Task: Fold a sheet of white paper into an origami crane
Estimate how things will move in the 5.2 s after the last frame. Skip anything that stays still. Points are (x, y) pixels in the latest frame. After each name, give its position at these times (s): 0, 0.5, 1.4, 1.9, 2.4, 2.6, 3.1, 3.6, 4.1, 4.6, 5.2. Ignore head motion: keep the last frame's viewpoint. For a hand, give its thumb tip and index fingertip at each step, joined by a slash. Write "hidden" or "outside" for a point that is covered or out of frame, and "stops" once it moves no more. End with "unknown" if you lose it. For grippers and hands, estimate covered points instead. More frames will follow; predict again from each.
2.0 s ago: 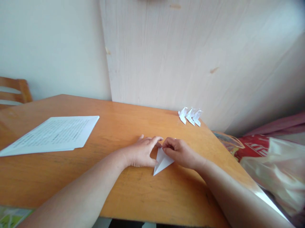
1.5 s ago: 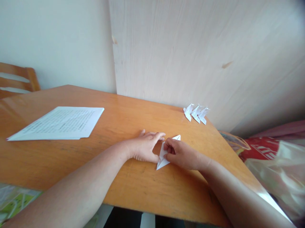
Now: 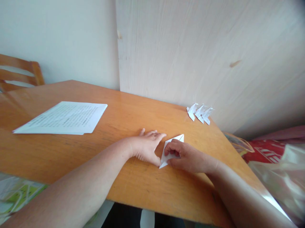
right hand: (173, 161)/(168, 158) (175, 160)/(171, 160) (175, 160)/(170, 160) (174, 161)/(169, 160) (173, 161)/(168, 160) (173, 160)/(169, 159) (176, 156)/(171, 155) (177, 146)/(173, 142) (179, 137)/(178, 134) (180, 136)/(180, 134) (178, 143)/(177, 139)

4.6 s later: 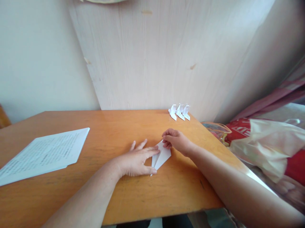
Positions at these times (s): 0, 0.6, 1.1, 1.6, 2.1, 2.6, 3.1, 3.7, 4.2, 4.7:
folded white origami paper: (162, 155) (161, 155) (161, 156) (159, 157) (158, 157) (157, 156) (160, 156) (161, 155) (160, 155) (158, 146)
left hand: (158, 175)/(161, 151) (158, 175)/(155, 146) (158, 177)/(156, 147) (158, 177)/(156, 144) (158, 176)/(158, 141) (158, 175)/(159, 142) (157, 177)/(160, 143) (152, 175)/(160, 152) (147, 172)/(158, 151) (153, 155)/(160, 143)
right hand: (164, 140)/(164, 138) (164, 146)/(162, 143) (164, 146)/(162, 143) (160, 152)/(154, 155) (160, 154)/(154, 153) (157, 161)/(153, 161) (166, 150)/(164, 152) (171, 142)/(164, 142) (171, 141)/(167, 137) (168, 136)/(167, 133)

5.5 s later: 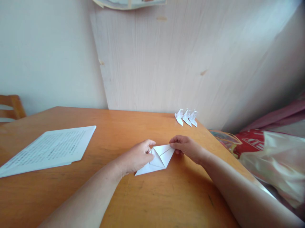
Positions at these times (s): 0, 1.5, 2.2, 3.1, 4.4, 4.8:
folded white origami paper: (157, 159) (161, 162) (162, 163) (162, 159) (165, 160) (166, 163)
left hand: (154, 156)/(157, 146) (152, 161)/(162, 163) (156, 165)/(161, 168) (157, 165)/(159, 158) (151, 166)/(161, 160) (150, 159)/(159, 160)
right hand: (171, 146)/(171, 146) (171, 148)/(168, 148) (167, 158)/(161, 141) (173, 152)/(173, 152) (176, 154)/(174, 149) (175, 160)/(176, 159)

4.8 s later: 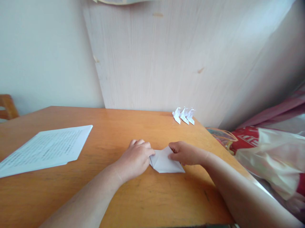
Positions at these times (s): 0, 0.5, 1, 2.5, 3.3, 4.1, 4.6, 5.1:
folded white origami paper: (163, 161) (161, 153) (161, 154) (160, 155) (159, 158) stops
left hand: (148, 157)/(156, 158) (155, 162)/(154, 162) (149, 159)/(155, 156) (158, 164)/(156, 151) (151, 148)/(152, 150) (148, 150)/(146, 151) (152, 145)/(147, 150) (153, 143)/(150, 148)
right hand: (173, 158)/(173, 157) (172, 151)/(169, 145) (172, 161)/(166, 154) (167, 150)/(168, 154) (166, 154)/(168, 154) (162, 149)/(166, 153) (161, 147)/(165, 153) (161, 148)/(165, 152)

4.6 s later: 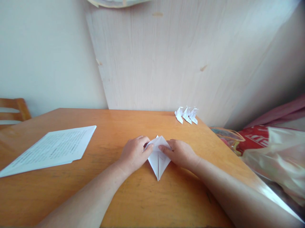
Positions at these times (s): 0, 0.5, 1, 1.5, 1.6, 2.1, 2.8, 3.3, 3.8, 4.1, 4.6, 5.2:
left hand: (152, 145)/(148, 150) (154, 143)/(151, 148) (145, 141)/(147, 145) (148, 150)/(151, 151) (147, 150)/(151, 151) (149, 153)/(152, 153) (151, 150)/(152, 153) (149, 149)/(150, 150) (152, 149)/(150, 151) (155, 150)/(152, 154) stops
right hand: (162, 147)/(167, 153) (162, 147)/(166, 152) (162, 147)/(166, 152) (161, 147)/(167, 151) (161, 147)/(167, 151) (162, 147)/(166, 152) (162, 148)/(166, 152) (164, 151)/(166, 153) (163, 151)/(166, 154) (162, 151)/(166, 154) (174, 153)/(174, 155) (168, 152)/(172, 156)

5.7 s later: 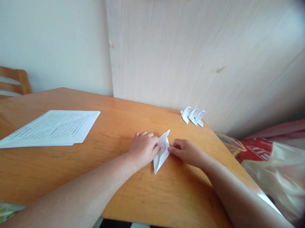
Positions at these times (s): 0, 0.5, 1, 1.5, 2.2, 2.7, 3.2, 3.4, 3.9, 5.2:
left hand: (160, 146)/(156, 148) (160, 148)/(156, 148) (161, 145)/(158, 152) (165, 159)/(159, 151) (155, 159)/(162, 153) (148, 153)/(159, 152) (149, 147)/(151, 153) (147, 149)/(154, 151) (152, 153)/(159, 151) (152, 153)/(157, 151)
right hand: (170, 149)/(175, 153) (173, 150)/(176, 154) (172, 151)/(176, 154) (175, 146)/(178, 149) (177, 140)/(174, 127) (181, 144)/(174, 138) (176, 146)/(171, 144) (176, 148)/(169, 145) (173, 149)/(166, 146) (179, 146)/(173, 146)

